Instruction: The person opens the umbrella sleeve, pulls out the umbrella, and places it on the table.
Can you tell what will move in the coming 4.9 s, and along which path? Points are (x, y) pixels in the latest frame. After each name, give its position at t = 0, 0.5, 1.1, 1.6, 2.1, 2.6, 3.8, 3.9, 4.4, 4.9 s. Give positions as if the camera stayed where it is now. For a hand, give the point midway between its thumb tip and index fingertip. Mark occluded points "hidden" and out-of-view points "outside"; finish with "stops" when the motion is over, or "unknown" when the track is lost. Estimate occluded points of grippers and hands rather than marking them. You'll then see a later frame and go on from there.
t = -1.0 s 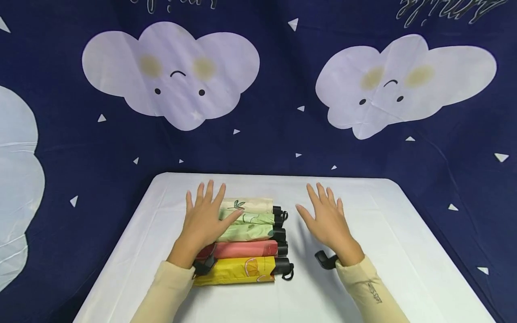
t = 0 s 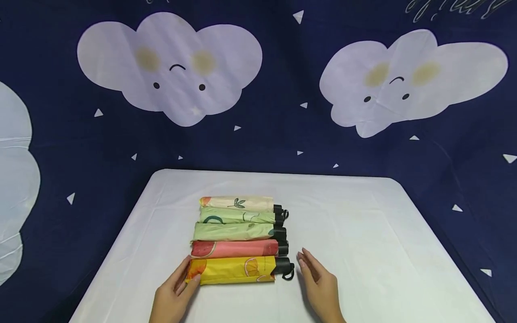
yellow orange-print umbrella sleeve: (232, 270) (232, 270) (232, 269) (237, 251) (254, 239) (249, 279) (239, 273) (237, 273) (222, 271) (203, 272)
black and yellow folded umbrella: (283, 266) (283, 265) (283, 263) (295, 246) (330, 242) (313, 279) (311, 270) (311, 270) (305, 270) (310, 273)
left hand: (193, 263) (196, 270) (197, 269) (196, 251) (203, 232) (214, 271) (208, 271) (206, 271) (190, 269) (173, 270)
right hand: (300, 255) (289, 264) (289, 264) (303, 248) (328, 239) (306, 277) (308, 268) (310, 267) (324, 267) (351, 271)

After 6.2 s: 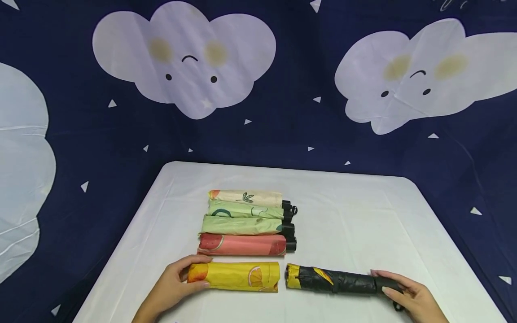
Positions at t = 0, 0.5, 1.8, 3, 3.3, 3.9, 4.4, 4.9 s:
pink watermelon-print umbrella sleeve: (242, 245) (242, 245) (242, 245) (242, 244) (242, 245) (239, 233) (265, 227) (270, 261)
black and red folded umbrella: (291, 244) (291, 244) (291, 244) (291, 243) (291, 243) (294, 228) (335, 232) (330, 263)
left hand: (210, 273) (213, 275) (205, 242) (207, 244) (207, 243) (195, 237) (207, 220) (235, 259)
right hand: (382, 280) (381, 279) (294, 238) (291, 244) (292, 242) (300, 232) (341, 239) (324, 261)

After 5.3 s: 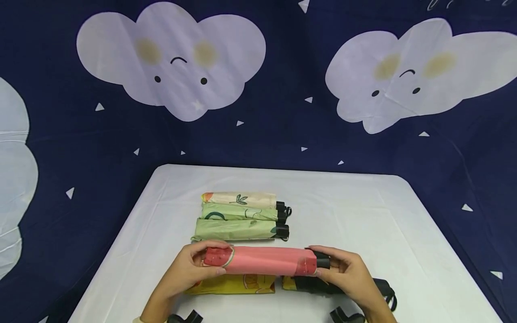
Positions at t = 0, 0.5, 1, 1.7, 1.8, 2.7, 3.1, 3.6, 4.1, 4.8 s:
pink watermelon-print umbrella sleeve: (260, 261) (257, 258) (241, 253) (234, 253) (234, 254) (225, 253) (231, 254) stops
black and red folded umbrella: (323, 260) (323, 257) (319, 255) (323, 256) (324, 256) (340, 257) (332, 262) (329, 267) (330, 271) (330, 271)
left hand: (226, 259) (224, 258) (208, 251) (193, 251) (192, 250) (189, 249) (199, 252) (196, 247) (193, 219) (202, 228)
right hand: (315, 259) (318, 254) (332, 251) (353, 253) (354, 252) (385, 256) (371, 261) (377, 257) (326, 221) (288, 230)

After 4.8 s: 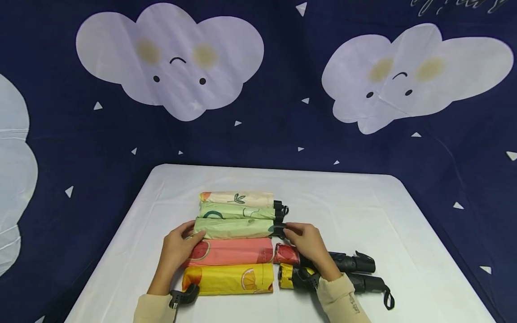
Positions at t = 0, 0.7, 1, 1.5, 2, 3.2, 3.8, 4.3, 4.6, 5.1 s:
green leaf-print umbrella sleeve: (233, 228) (236, 221) (239, 215) (263, 223) (272, 245) (259, 237) (235, 228) (223, 217) (226, 218) (230, 227)
black and green folded umbrella: (279, 230) (284, 219) (291, 212) (328, 220) (336, 247) (332, 241) (321, 234) (329, 227) (334, 232) (333, 237)
left hand: (200, 227) (202, 220) (203, 215) (218, 223) (230, 238) (218, 233) (196, 226) (183, 218) (187, 218) (200, 224)
right hand: (285, 228) (288, 221) (299, 212) (335, 223) (335, 248) (341, 240) (358, 232) (380, 230) (383, 235) (379, 242)

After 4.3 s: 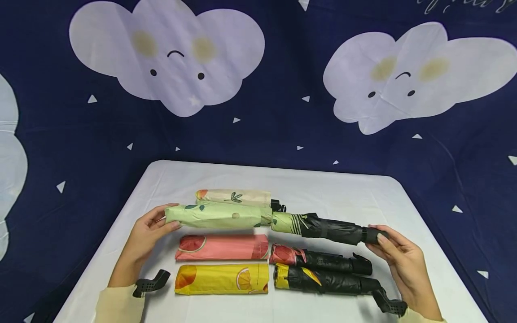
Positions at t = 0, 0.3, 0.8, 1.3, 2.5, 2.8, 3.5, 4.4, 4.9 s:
green leaf-print umbrella sleeve: (219, 216) (221, 217) (227, 225) stops
black and green folded umbrella: (277, 208) (277, 208) (277, 208) (277, 208) (277, 208) (276, 214) (277, 213) (288, 202) (290, 205)
left hand: (178, 216) (182, 216) (196, 222) (187, 218) (201, 203) (205, 204) (201, 205) (208, 199) (210, 201)
right hand: (378, 232) (381, 237) (376, 244) (374, 242) (279, 219) (278, 219) (280, 215) (288, 200) (291, 200)

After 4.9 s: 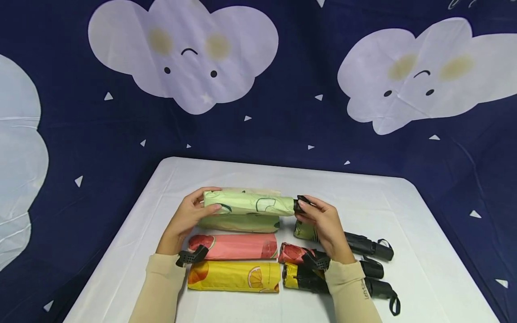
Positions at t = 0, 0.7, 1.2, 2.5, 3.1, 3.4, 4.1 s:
black and green folded umbrella: (301, 205) (308, 202) (316, 203) (340, 219) stops
left hand: (221, 199) (214, 194) (217, 197) (216, 199) (210, 197) (200, 191) (205, 187)
right hand: (301, 200) (327, 196) (337, 197) (384, 219) (384, 222) unknown

